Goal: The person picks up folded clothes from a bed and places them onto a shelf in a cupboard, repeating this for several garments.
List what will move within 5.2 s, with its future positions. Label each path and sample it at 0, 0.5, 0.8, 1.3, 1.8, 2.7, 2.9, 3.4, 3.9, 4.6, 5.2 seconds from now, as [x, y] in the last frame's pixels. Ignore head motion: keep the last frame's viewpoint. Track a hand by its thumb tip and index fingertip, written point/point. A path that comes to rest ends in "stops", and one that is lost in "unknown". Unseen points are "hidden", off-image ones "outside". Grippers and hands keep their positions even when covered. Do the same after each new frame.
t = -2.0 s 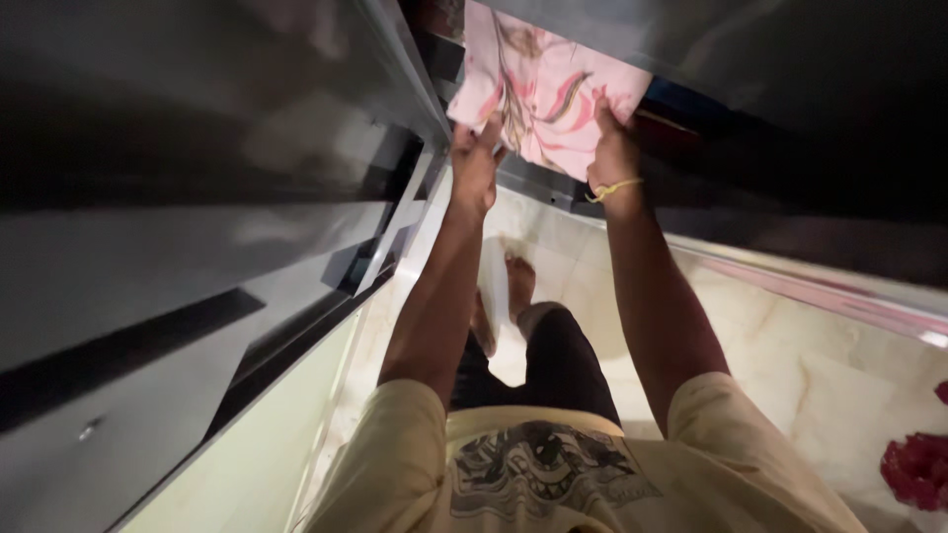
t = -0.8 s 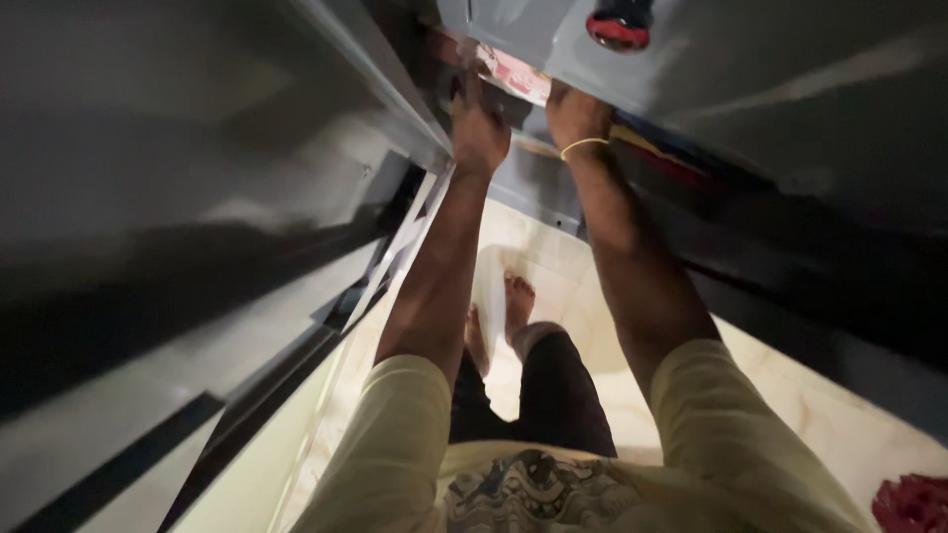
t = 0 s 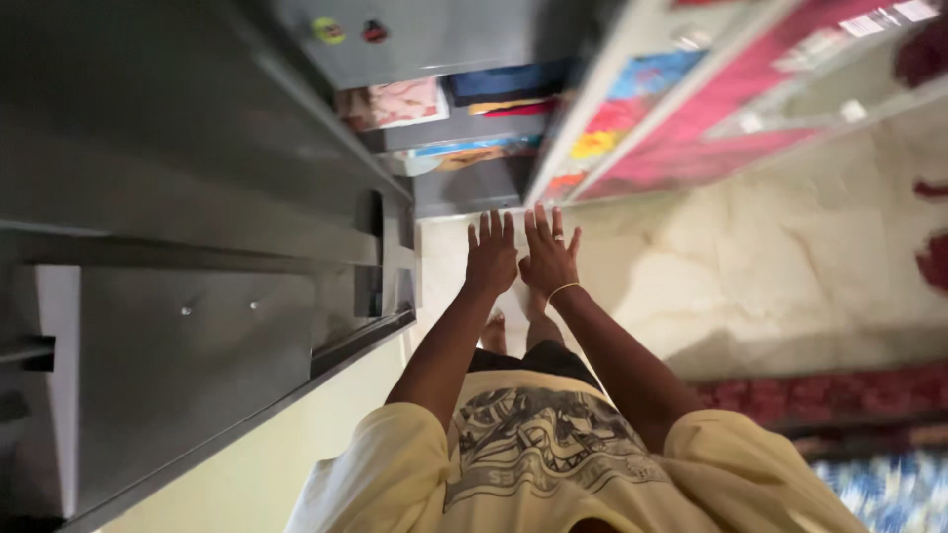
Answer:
left hand: [514, 253]/[506, 214] [663, 381]/[692, 347] [737, 517]/[782, 499] outside outside outside outside outside outside outside outside
right hand: [528, 260]/[530, 213] [683, 400]/[737, 380] outside outside outside outside outside outside outside outside outside

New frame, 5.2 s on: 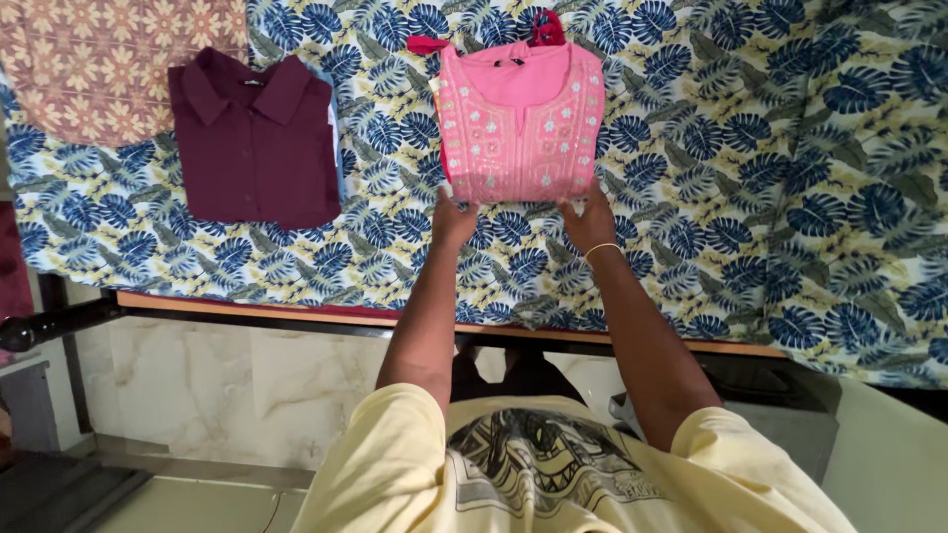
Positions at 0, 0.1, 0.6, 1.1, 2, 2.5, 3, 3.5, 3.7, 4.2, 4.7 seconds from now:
pink embroidered top: [520, 124] [519, 124] [522, 125] [523, 266] [523, 264] [522, 256] [521, 262] [454, 306] [410, 339] [306, 441] [238, 503]
left hand: [478, 202]/[440, 184] [471, 194]/[443, 182] [467, 188]/[462, 185] [477, 315]/[469, 313] [494, 276]/[490, 260] [474, 245]/[441, 225] [494, 273]/[484, 275] [414, 340]/[412, 341] [363, 392]/[368, 387] [252, 519]/[262, 525] outside
right hand: [560, 202]/[588, 178] [567, 191]/[590, 175] [571, 179]/[572, 181] [573, 310]/[571, 309] [584, 263]/[582, 261] [561, 241]/[600, 218] [551, 269]/[556, 258] [476, 309]/[477, 297] [419, 351]/[418, 337] [290, 466]/[284, 451] [201, 525]/[195, 514]

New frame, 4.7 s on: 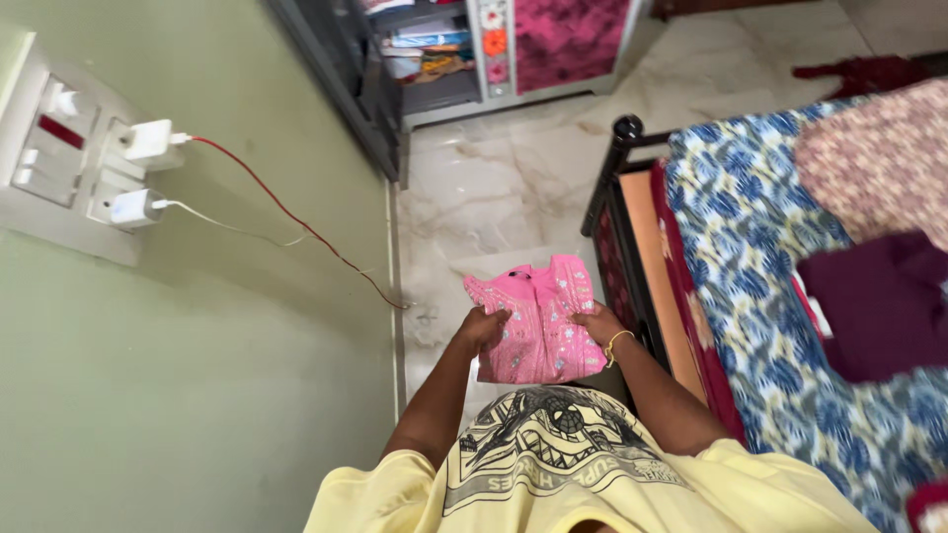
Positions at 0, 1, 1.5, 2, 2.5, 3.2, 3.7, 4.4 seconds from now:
pink embroidered top: [535, 323] [498, 144] [459, 88] [452, 32] [455, 21] outside outside outside
left hand: [509, 311]/[500, 323] [473, 148]/[469, 164] [445, 103]/[438, 107] [431, 63]/[429, 61] [426, 51]/[429, 53] [405, 29]/[402, 31] outside outside
right hand: [567, 315]/[565, 303] [524, 141]/[520, 139] [482, 88]/[483, 87] [477, 39]/[475, 39] [480, 28]/[479, 30] [452, 14]/[450, 18] [437, 3]/[438, 5] outside

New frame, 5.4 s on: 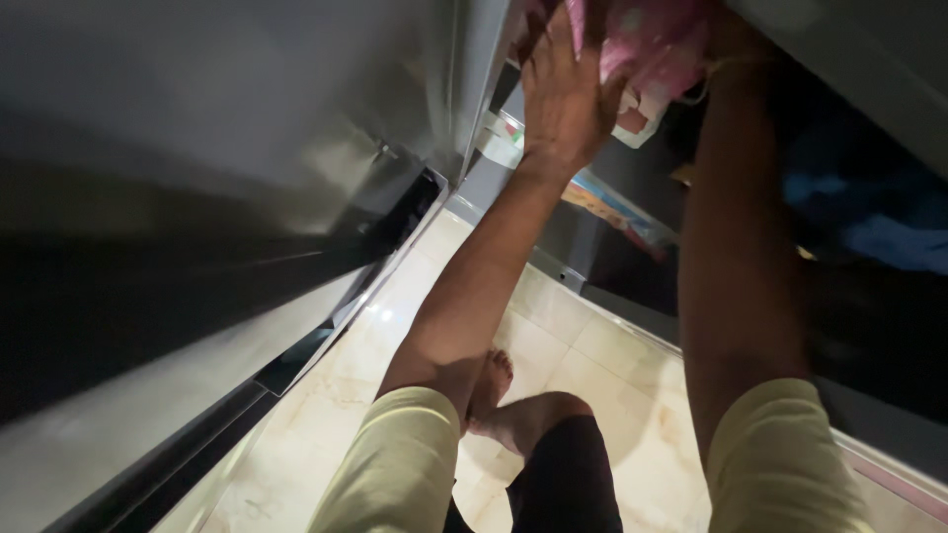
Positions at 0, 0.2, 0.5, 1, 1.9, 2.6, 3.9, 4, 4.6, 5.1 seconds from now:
pink embroidered top: [637, 37] [628, 41] [614, 28] [653, 73] [653, 73] [653, 73] hidden hidden hidden hidden
left hand: [621, 76]/[589, 4] [620, 84]/[588, 6] [579, 164]/[557, 72] [561, 433]/[560, 336] outside outside outside outside outside outside

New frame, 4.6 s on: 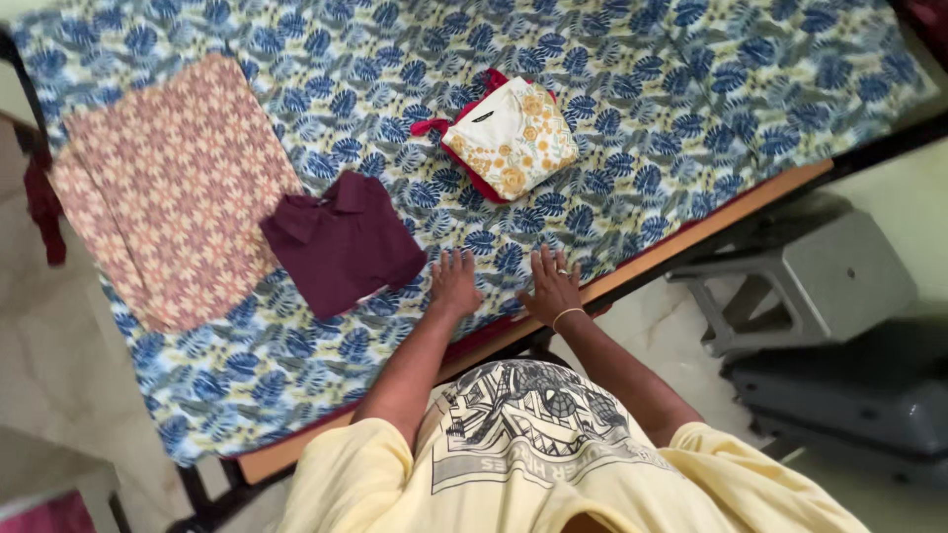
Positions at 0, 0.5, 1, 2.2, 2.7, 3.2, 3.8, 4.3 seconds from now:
white top with yellow flowers: [511, 138] [511, 138] [508, 139] [557, 215] [550, 213] [547, 214] [526, 284] [431, 450]
left hand: [480, 296]/[466, 253] [519, 204]/[489, 197] [508, 187]/[509, 197] [524, 213]/[522, 215] [510, 211]/[479, 209] [539, 217]/[506, 226] [512, 279]/[504, 281] [408, 476]/[415, 465]
right hand: [518, 295]/[534, 253] [566, 183]/[582, 155] [561, 154]/[564, 157] [581, 180]/[576, 182] [561, 183]/[580, 163] [558, 195]/[573, 181] [540, 259]/[538, 246] [427, 421]/[416, 389]

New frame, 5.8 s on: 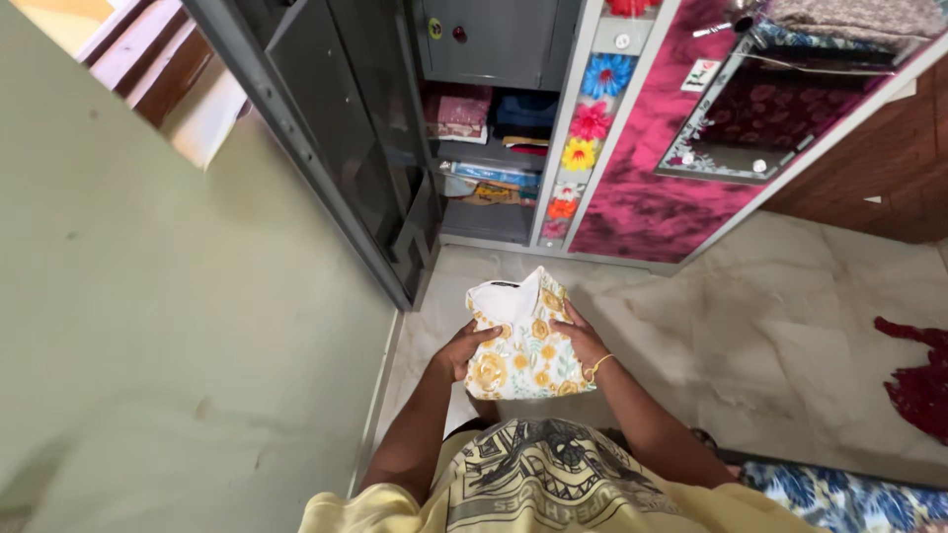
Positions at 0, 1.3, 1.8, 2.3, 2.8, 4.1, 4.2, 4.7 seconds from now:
white top with yellow flowers: [523, 338] [491, 148] [489, 90] [471, 87] [467, 104] [451, 93] stops
left hand: [499, 329]/[501, 319] [471, 154]/[469, 152] [471, 101]/[468, 89] [440, 95]/[452, 86] [430, 120]/[441, 104] [472, 131]/[445, 121] [477, 130]/[449, 119] [484, 127]/[464, 109]
right hand: [550, 321]/[562, 298] [514, 134]/[513, 121] [516, 82]/[512, 63] [493, 79]/[492, 52] [488, 94]/[492, 71] [469, 89]/[481, 76] [454, 98]/[466, 94] [450, 104]/[459, 98]

